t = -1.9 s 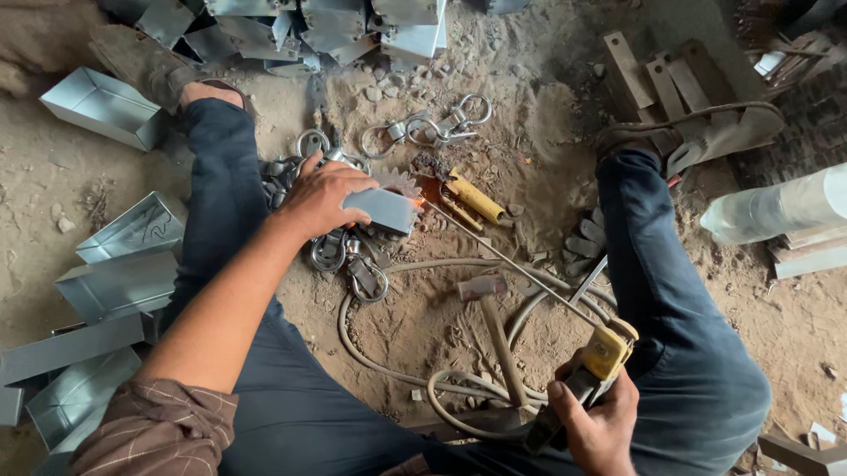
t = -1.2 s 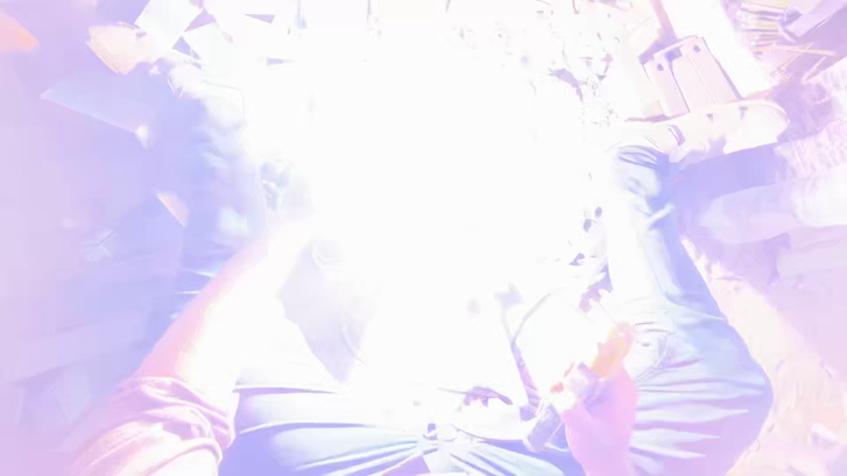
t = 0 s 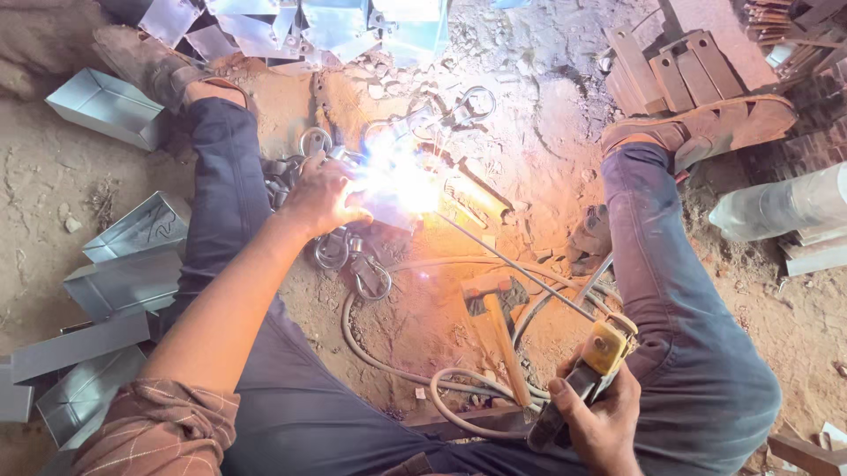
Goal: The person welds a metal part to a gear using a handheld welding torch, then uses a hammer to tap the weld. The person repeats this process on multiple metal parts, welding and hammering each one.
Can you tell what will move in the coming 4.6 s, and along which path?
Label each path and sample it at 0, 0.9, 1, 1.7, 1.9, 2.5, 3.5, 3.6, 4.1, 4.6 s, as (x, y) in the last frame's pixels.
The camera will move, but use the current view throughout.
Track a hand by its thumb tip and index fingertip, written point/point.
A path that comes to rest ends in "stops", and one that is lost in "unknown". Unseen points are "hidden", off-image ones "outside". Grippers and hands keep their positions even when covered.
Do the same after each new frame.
open rectangular sheet-metal box: (377, 205) (375, 207) (377, 207) (378, 215) (375, 215) (370, 204) (371, 225) (370, 230) (370, 223) (377, 217)
yellow and black welding electrode holder with rod: (593, 370) (598, 370) (601, 368) (609, 345) (614, 343) (610, 346) (601, 328) (590, 294) (530, 218) (536, 220)
left hand: (370, 220)/(370, 188) (369, 220)/(376, 180) (369, 224)/(376, 182) (359, 188)/(379, 180) (368, 184)/(373, 185) (379, 236)/(372, 232) (364, 163)/(360, 175) (361, 166)/(355, 175) (374, 158)/(370, 175) (388, 154)/(375, 169)
right hand: (557, 384)/(575, 363) (560, 380)/(576, 363) (566, 376)/(579, 358) (578, 354)/(589, 339) (581, 352)/(591, 338) (574, 350)/(585, 338) (606, 324)/(584, 313) (604, 282)/(583, 280) (544, 217)/(537, 220) (494, 325)/(506, 309)

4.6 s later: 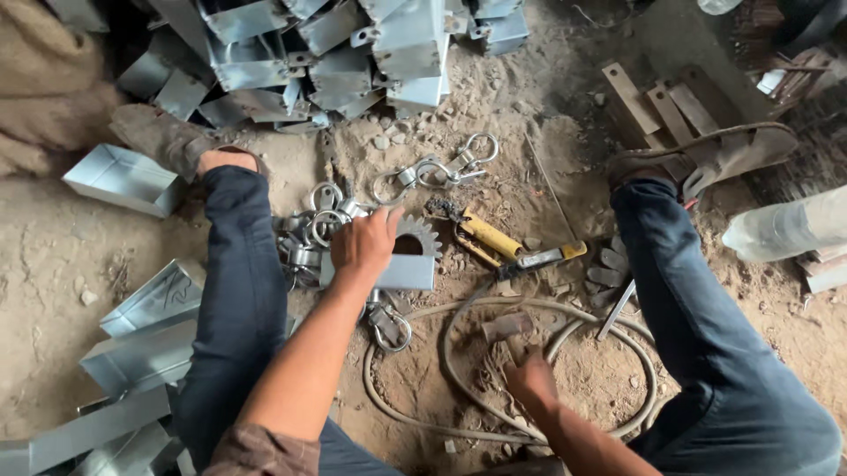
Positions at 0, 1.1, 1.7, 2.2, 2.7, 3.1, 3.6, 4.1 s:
open rectangular sheet-metal box: (390, 271) (390, 257) (395, 258) (398, 258) (396, 256) (393, 273) (396, 250) (398, 228)
hammer with wooden handle: (523, 362) (433, 239) (463, 288) (461, 308) (479, 312) (504, 352) (515, 351) (506, 339)
left hand: (398, 210)/(385, 225) (385, 192)/(385, 211) (392, 195)/(386, 222) (391, 194)/(386, 213) (390, 193)/(384, 217) (412, 221)/(393, 234) (398, 205)/(370, 233) (415, 263)/(416, 274)
right hand: (512, 369)/(522, 352) (464, 225)/(447, 263) (472, 268)/(464, 301) (466, 286)/(466, 320) (487, 294)/(481, 321) (504, 331)/(499, 361) (513, 327)/(503, 357) (507, 316)/(500, 340)

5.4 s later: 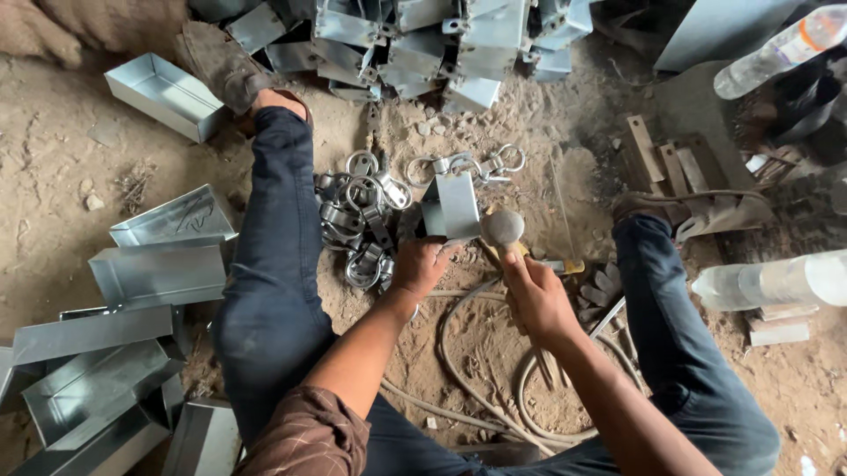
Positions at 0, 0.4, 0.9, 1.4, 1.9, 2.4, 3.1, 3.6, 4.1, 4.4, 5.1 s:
open rectangular sheet-metal box: (453, 208) (456, 205) (448, 195) (423, 233) (423, 234) (417, 240) (412, 209) (425, 215) (424, 214) (431, 217) (430, 235)
hammer with wooden handle: (517, 275) (536, 275) (539, 328) (544, 321) (488, 251) (519, 310) (528, 303) (500, 257) (488, 247) (538, 280) (527, 325)
left hand: (459, 246)/(451, 239) (459, 245)/(454, 237) (443, 225)/(446, 226) (434, 201)/(414, 221) (435, 206)/(422, 212) (442, 233)/(409, 232) (427, 249)/(428, 218) (434, 249)/(415, 180) (430, 254)/(415, 184) (432, 254)/(419, 183) (427, 213)/(423, 215)
right hand: (511, 249)/(509, 285) (533, 250)/(519, 279) (536, 316)/(525, 344) (542, 309)/(529, 332) (484, 232)/(483, 266) (513, 294)/(503, 323) (525, 290)/(513, 318) (490, 243)/(500, 270) (483, 243)/(482, 243) (529, 267)/(530, 295) (522, 318)/(509, 337)

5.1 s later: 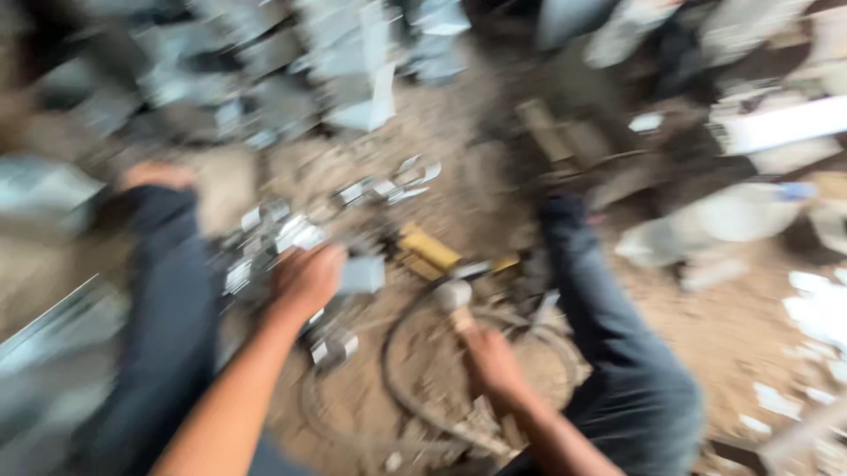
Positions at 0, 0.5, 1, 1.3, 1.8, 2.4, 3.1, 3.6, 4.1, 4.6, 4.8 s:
open rectangular sheet-metal box: (348, 275) (325, 276) (355, 270) (350, 266) (350, 266) (356, 274) (355, 265) (351, 273) (347, 269) (334, 273) (341, 273)
yellow and black welding electrode holder with rod: (484, 267) (484, 267) (484, 267) (484, 267) (484, 267) (484, 267) (484, 267) (484, 267) (481, 268) (555, 266) (615, 314)
hammer with wooden handle: (470, 335) (449, 346) (427, 287) (425, 290) (403, 276) (411, 271) (446, 298) (454, 371) (462, 376) stops
left hand: (337, 256)/(336, 257) (329, 244)/(319, 255) (344, 241)/(333, 275) (350, 238)/(339, 265) (346, 234)/(337, 269) (346, 233)/(341, 257) (346, 239)/(336, 266) (348, 240)/(334, 262) (353, 253)/(340, 250) (355, 267)/(336, 255) (356, 268)/(330, 254)
right hand: (462, 329)/(457, 351) (440, 331)/(437, 362) (444, 258)/(421, 284) (438, 268)/(419, 299) (404, 256)/(398, 286) (423, 231)/(407, 271) (440, 286)/(441, 320) (437, 375)/(452, 375) (474, 253)/(464, 275) (523, 267)/(519, 281) (558, 322)/(589, 319)

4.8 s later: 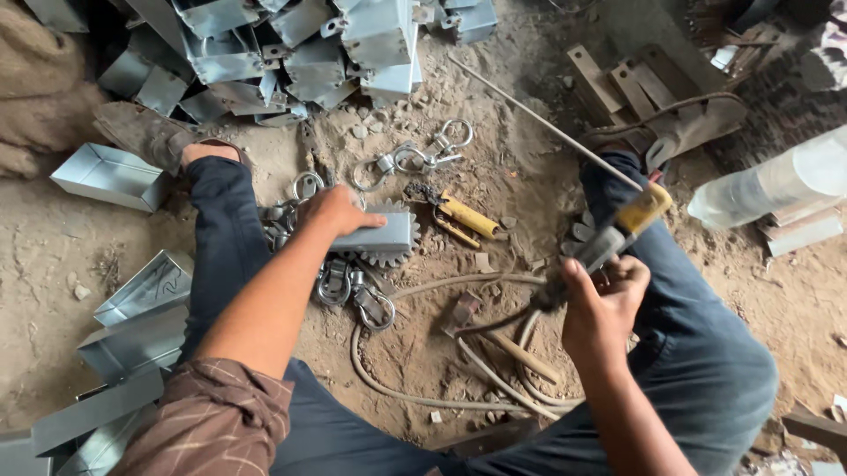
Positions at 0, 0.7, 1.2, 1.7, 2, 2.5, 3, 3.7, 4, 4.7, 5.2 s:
yellow and black welding electrode holder with rod: (610, 241) (585, 344) (581, 338) (573, 343) (574, 343) (576, 347) (577, 340) (577, 335) (575, 334) stops
right hand: (575, 266)/(613, 262) (536, 369)/(562, 351) (537, 369)/(557, 348) (532, 376)/(554, 349) (534, 375)/(554, 349) (534, 374)/(555, 351) (537, 370)/(554, 349) (536, 364)/(554, 344) (534, 362)/(553, 344) stops

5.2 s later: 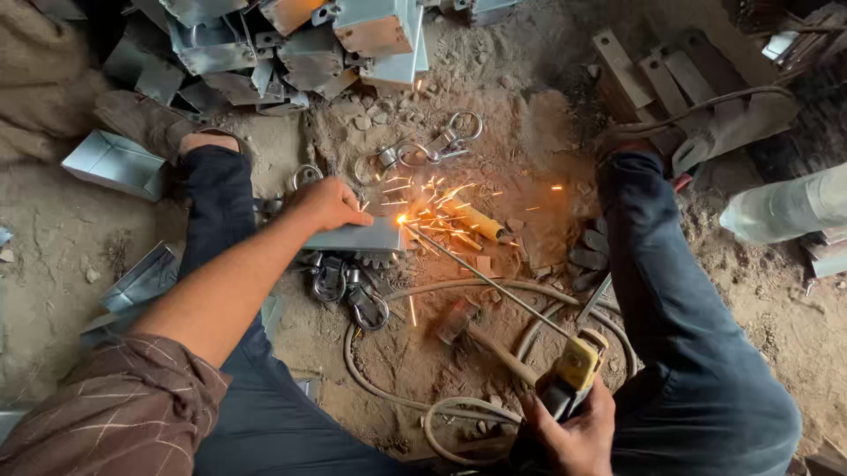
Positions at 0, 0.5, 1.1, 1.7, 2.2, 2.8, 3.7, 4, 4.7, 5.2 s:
open rectangular sheet-metal box: (353, 235) (355, 232) (357, 234) (357, 233) (361, 232) (370, 233) (356, 233) (356, 233) (352, 234) hidden
yellow and black welding electrode holder with rod: (566, 383) (575, 384) (569, 383) (588, 386) (582, 394) (573, 387) (563, 388) (558, 388) (555, 393) (560, 398)
left hand: (368, 224)/(349, 217) (367, 225)/(351, 210) (369, 225)/(353, 213) (369, 223)/(353, 214) (371, 222)/(355, 209) (366, 228)/(356, 220) (348, 252)/(342, 212) stops
right hand: (527, 398)/(549, 378) (534, 396)/(556, 377) (529, 398)/(551, 376) (548, 395)/(568, 376) (542, 404)/(566, 380) (533, 400)/(558, 378) (524, 401)/(547, 383) (524, 404)/(546, 383) (520, 405)/(541, 386) (524, 417)/(539, 384)

